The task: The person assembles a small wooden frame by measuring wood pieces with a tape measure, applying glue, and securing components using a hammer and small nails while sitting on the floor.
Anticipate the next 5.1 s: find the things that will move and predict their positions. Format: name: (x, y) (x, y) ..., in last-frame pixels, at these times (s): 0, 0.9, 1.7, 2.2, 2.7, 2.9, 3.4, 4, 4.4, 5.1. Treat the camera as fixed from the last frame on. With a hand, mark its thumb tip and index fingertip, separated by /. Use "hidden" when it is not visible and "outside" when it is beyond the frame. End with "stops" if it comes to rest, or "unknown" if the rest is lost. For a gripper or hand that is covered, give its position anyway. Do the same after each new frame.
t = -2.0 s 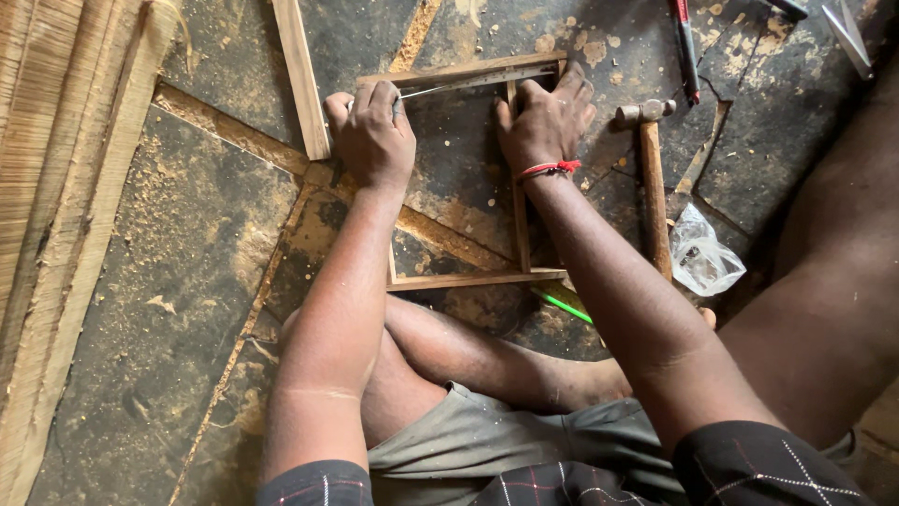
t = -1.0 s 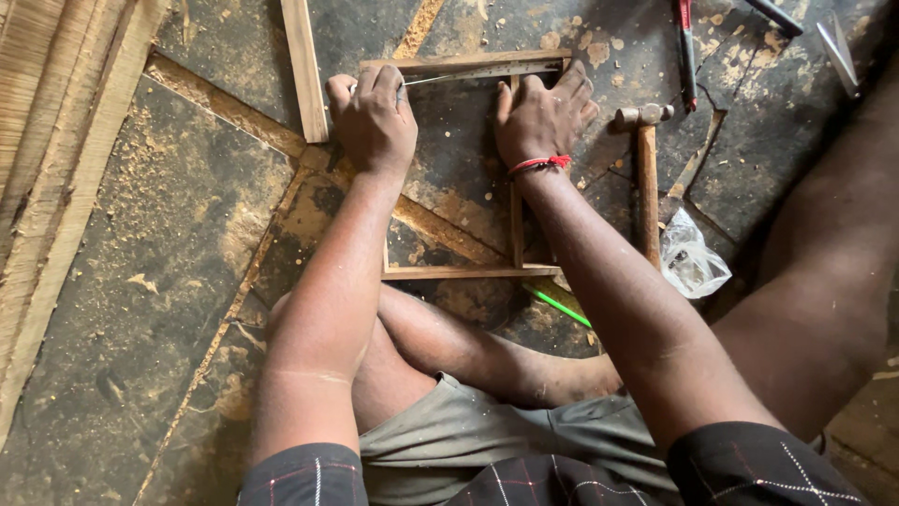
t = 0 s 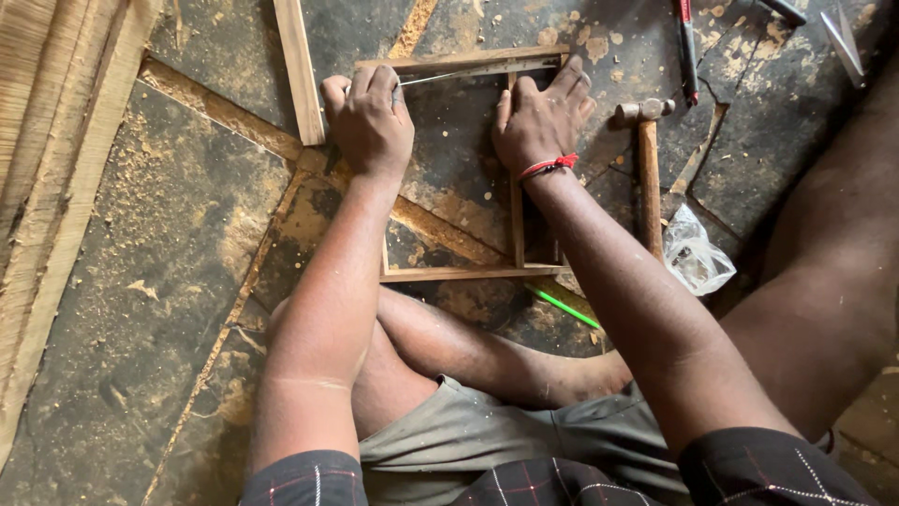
right hand: (507, 95)/(525, 94) (509, 93)/(524, 98) (546, 76)/(560, 75) (564, 76)/(564, 58) (561, 78)/(561, 64) (559, 78)/(559, 62) (551, 82)/(558, 79) (537, 94)/(528, 82) (529, 96)/(526, 94) (525, 115)/(512, 85)

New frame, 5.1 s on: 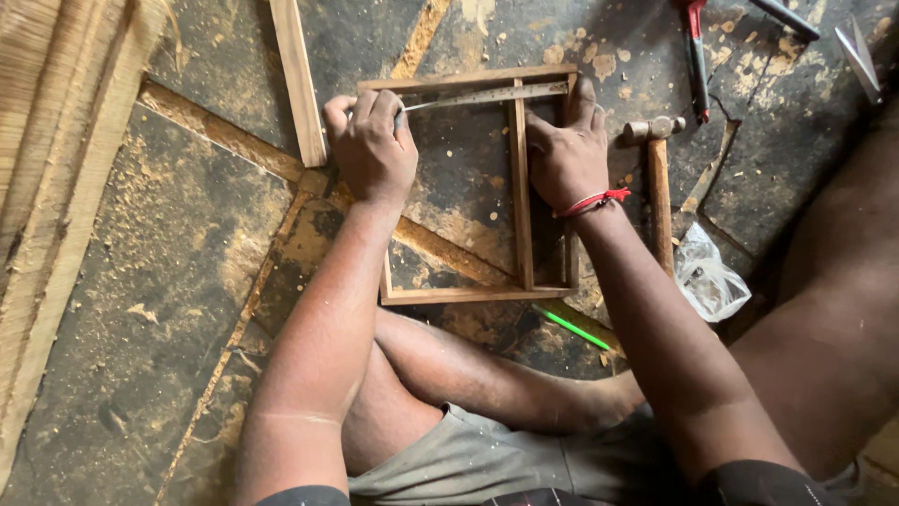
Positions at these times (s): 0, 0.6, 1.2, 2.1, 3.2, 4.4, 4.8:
white tape measure: (400, 115) (402, 113) (401, 117) (397, 114) hidden (312, 126) (312, 126)
small wooden frame with divider: (475, 188) (475, 188) (475, 188) (475, 188) (475, 188) (481, 171) (483, 173)
left hand: (401, 105)/(397, 108) (399, 100)/(397, 105) (399, 107)/(399, 108) (397, 103)/(395, 102) (333, 92)/(305, 79) (540, 142)/(514, 106) (540, 106)/(526, 92)
right hand: (530, 138)/(516, 107) (518, 157)/(538, 123) (509, 166)/(529, 117) (513, 152)/(528, 112) (527, 124)/(527, 112) (537, 50)/(540, 36) (556, 40)/(554, 38)

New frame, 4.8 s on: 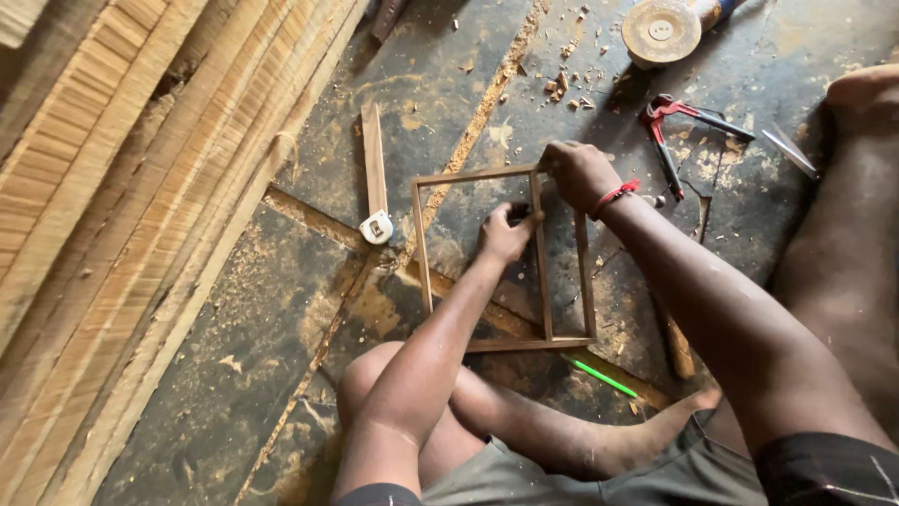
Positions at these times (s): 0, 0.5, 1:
small wooden frame with divider: (504, 259) (522, 274) (500, 330)
left hand: (542, 210)/(529, 204) (587, 199)/(579, 179) (593, 246)/(576, 214)
right hand: (546, 165)/(545, 164) (635, 203)/(631, 187) (622, 280)/(617, 271)

